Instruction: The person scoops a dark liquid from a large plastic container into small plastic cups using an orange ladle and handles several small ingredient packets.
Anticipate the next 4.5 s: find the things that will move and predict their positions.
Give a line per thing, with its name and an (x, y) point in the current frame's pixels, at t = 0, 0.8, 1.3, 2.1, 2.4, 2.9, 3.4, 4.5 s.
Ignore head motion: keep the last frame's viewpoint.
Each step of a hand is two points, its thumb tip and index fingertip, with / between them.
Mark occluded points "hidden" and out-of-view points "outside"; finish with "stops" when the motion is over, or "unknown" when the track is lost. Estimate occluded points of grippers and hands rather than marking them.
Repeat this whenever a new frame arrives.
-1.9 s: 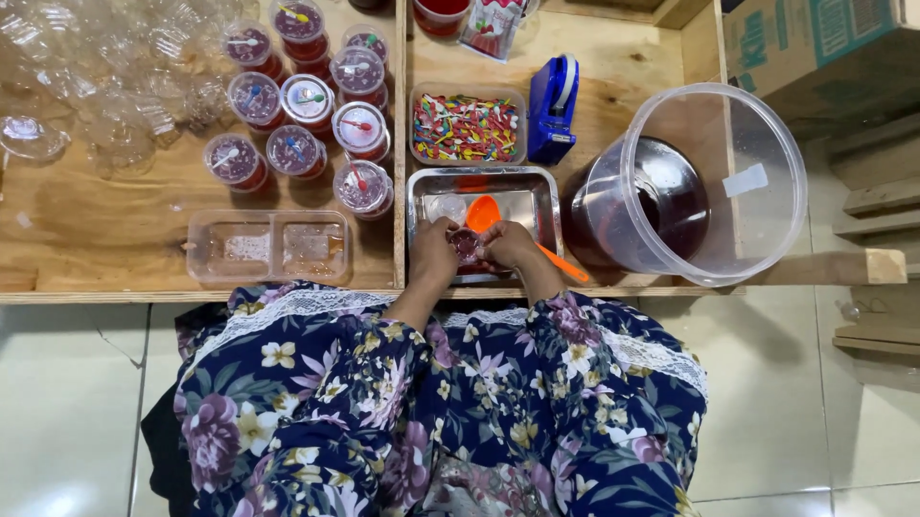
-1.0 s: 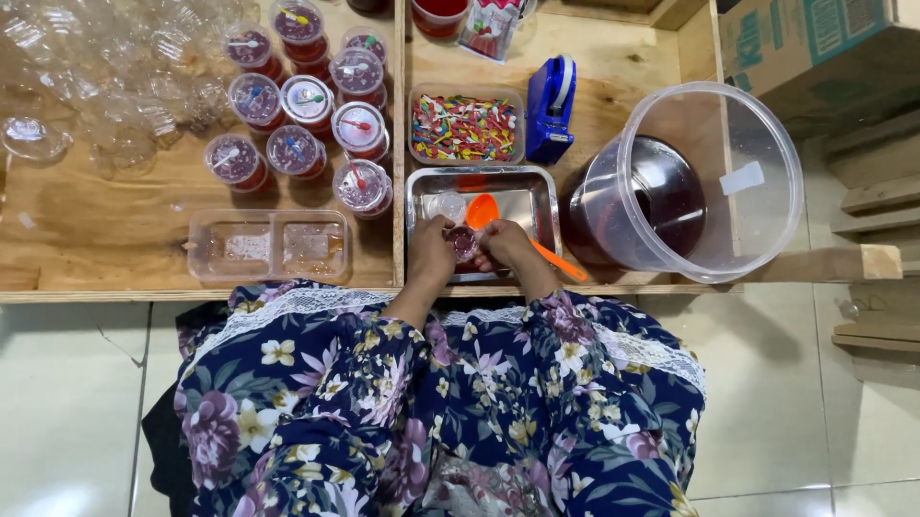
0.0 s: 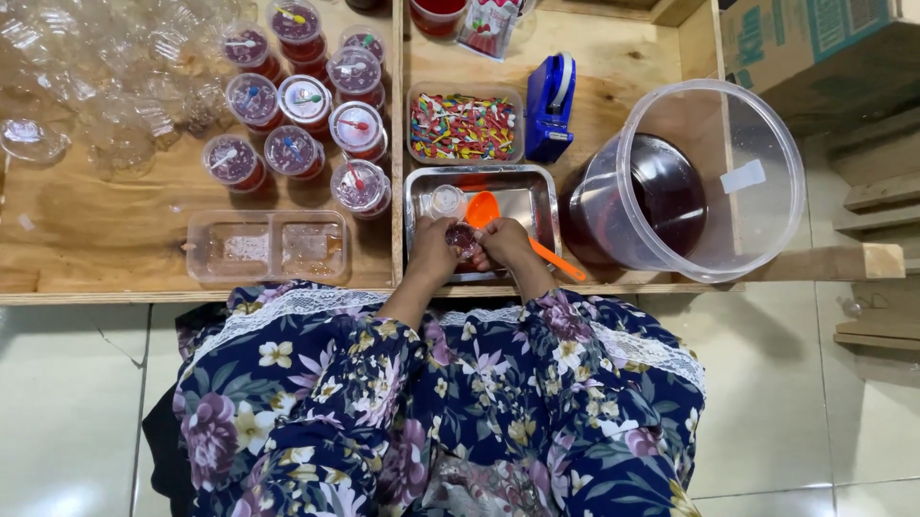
left hand: (457, 250)/(454, 223) (461, 248)/(460, 228) (455, 244)/(457, 223) (455, 245)/(447, 229) (455, 244)/(450, 226) (454, 246)/(450, 233) (454, 246)/(449, 233) (464, 229)/(457, 233)
right hand: (477, 233)/(479, 239) (472, 252)/(480, 240) (465, 259)/(478, 237) (470, 250)/(475, 226) (479, 237)/(483, 231) (478, 235)/(480, 236) (475, 232)/(478, 235) (474, 229)/(478, 237)

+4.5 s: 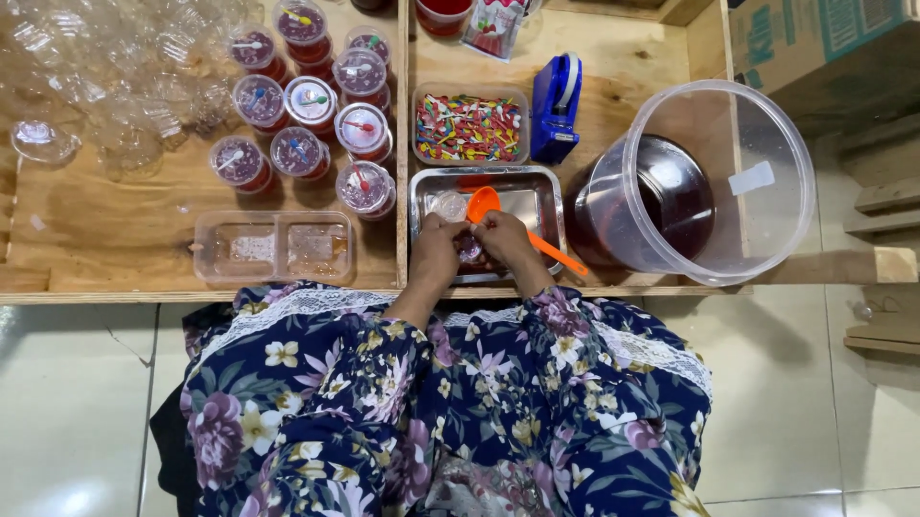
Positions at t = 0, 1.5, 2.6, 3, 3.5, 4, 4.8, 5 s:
small clear plastic cup with red contents: (469, 247) (469, 242) (478, 200) (485, 200) (482, 191) (486, 189) (478, 188) (477, 188)
left hand: (467, 229)/(459, 233) (460, 245)/(466, 226) (482, 212)/(468, 190) (481, 213)/(472, 191) (479, 197)/(470, 181) stops
right hand: (476, 228)/(480, 237) (475, 247)/(481, 235) (496, 202)/(503, 201) (486, 196)/(489, 179) (488, 177)/(485, 174) (492, 171)/(494, 168) (498, 161)/(492, 173) (502, 156)/(491, 173)

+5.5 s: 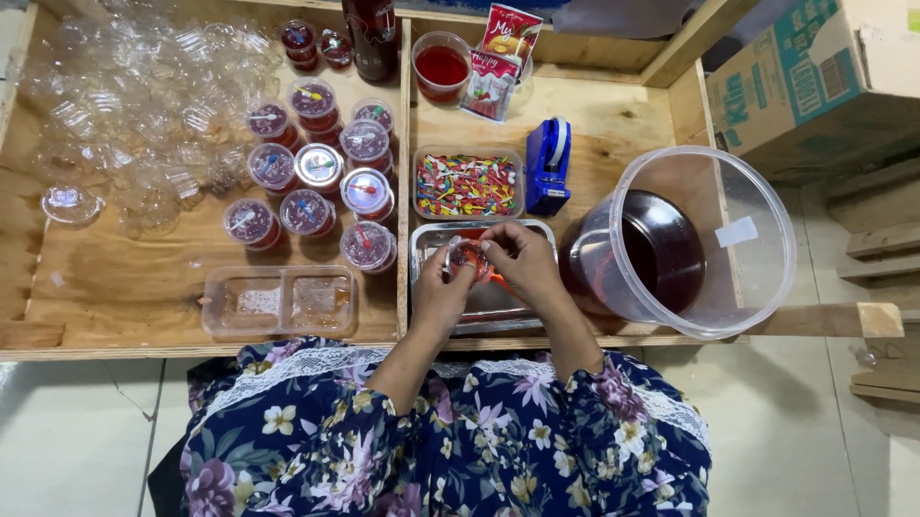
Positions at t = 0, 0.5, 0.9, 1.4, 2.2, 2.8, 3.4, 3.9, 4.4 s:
left hand: (478, 266)/(472, 249) (482, 268)/(473, 248) (477, 261)/(463, 246) (467, 264)/(464, 269) (467, 260)/(468, 269) (453, 246)/(461, 261) (460, 251)/(455, 251) (465, 252)/(456, 243) (459, 262)/(453, 240)
right hand: (485, 246)/(483, 237) (474, 256)/(472, 233) (490, 233)/(492, 226) (491, 237)/(496, 234) (479, 232)/(480, 227) (498, 225)/(484, 222) (503, 219)/(486, 219) (476, 239)/(482, 231) (476, 239)/(483, 234)

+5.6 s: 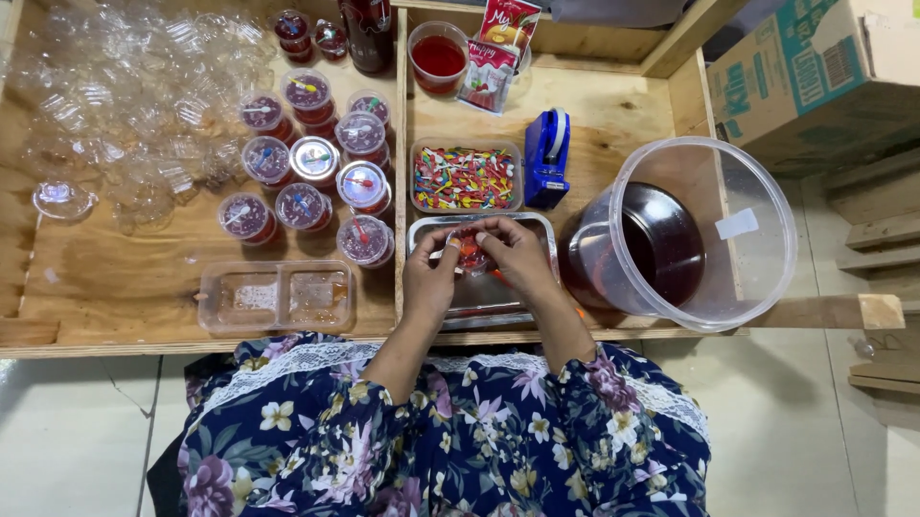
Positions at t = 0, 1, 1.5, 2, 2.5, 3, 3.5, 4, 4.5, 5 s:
right hand: (479, 238)/(474, 227) (469, 255)/(470, 230) (479, 248)/(470, 231) (488, 235)/(476, 224) (480, 237)/(473, 230) (470, 245)/(471, 241) (478, 237)/(472, 233) (474, 246)/(473, 238) (466, 248)/(469, 238) (476, 239)/(475, 233)

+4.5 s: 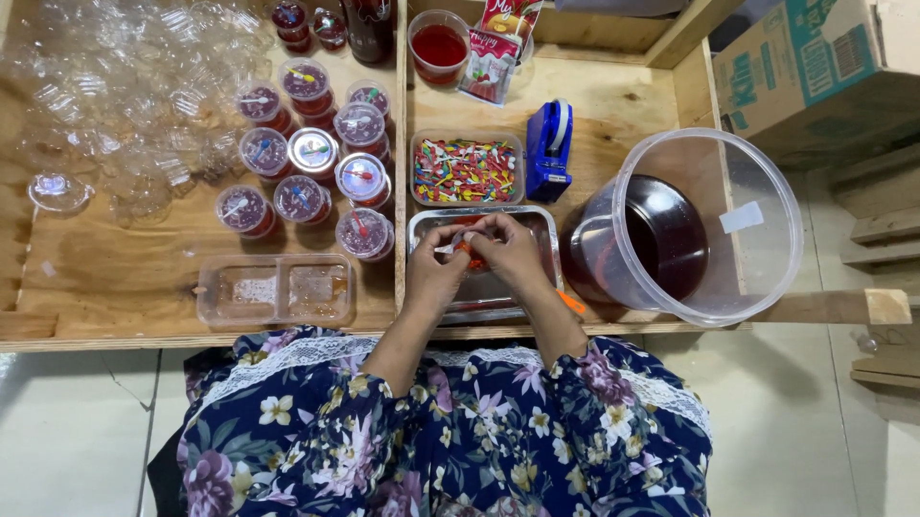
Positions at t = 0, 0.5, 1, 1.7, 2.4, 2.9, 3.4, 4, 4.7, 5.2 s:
small clear plastic cup with red contents: (469, 248) (464, 246) (451, 256) (457, 246) (459, 251) (459, 251) (459, 251) (459, 251) (461, 248) hidden
left hand: (468, 251)/(464, 233) (449, 245)/(449, 233) (435, 258)/(438, 242) (455, 253)/(447, 215) (477, 160)/(473, 149) (468, 163)/(470, 155) (467, 214)/(473, 207) (458, 240)/(461, 233) (453, 249)/(449, 238) (506, 200)/(509, 192)
right hand: (468, 241)/(471, 230) (478, 231)/(477, 225) (462, 250)/(461, 243) (508, 206)/(509, 199) (476, 159)/(472, 154) (475, 164)/(473, 157) (490, 206)/(489, 197) (476, 231)/(478, 221) (468, 238)/(462, 230) (562, 170)/(568, 159)

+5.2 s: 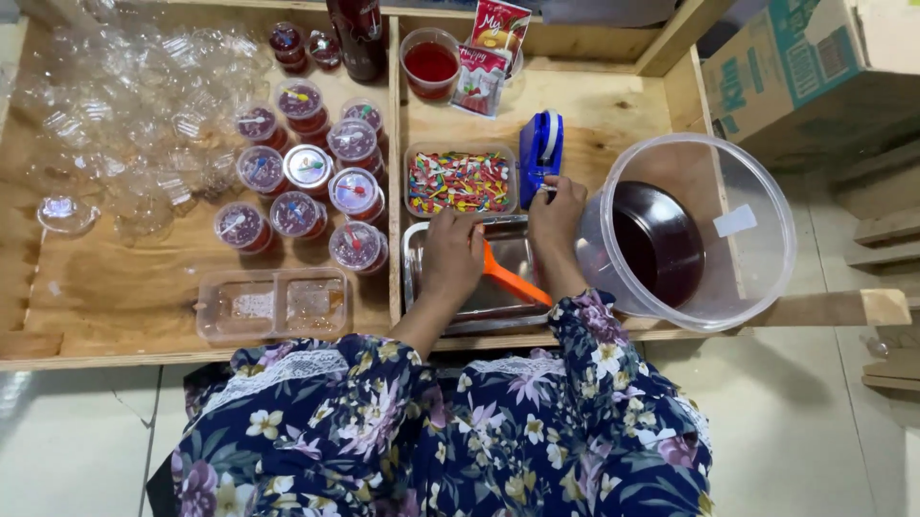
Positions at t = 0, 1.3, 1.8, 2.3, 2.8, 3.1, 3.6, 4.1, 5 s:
left hand: (480, 230)/(483, 221) (533, 185)/(544, 196) (541, 193)/(546, 201) (506, 212)/(497, 201) (454, 259)/(452, 255) (448, 254)/(448, 249) (444, 260)/(446, 253) (449, 268)/(453, 259) (460, 275)/(450, 298)
right hand: (540, 195)/(546, 183) (539, 199)/(544, 205) (539, 202)/(537, 206) (499, 214)/(496, 209) (458, 266)/(454, 272) (453, 258)/(457, 272) (458, 250)/(456, 239) (454, 258)/(453, 255) (459, 254)/(459, 255)

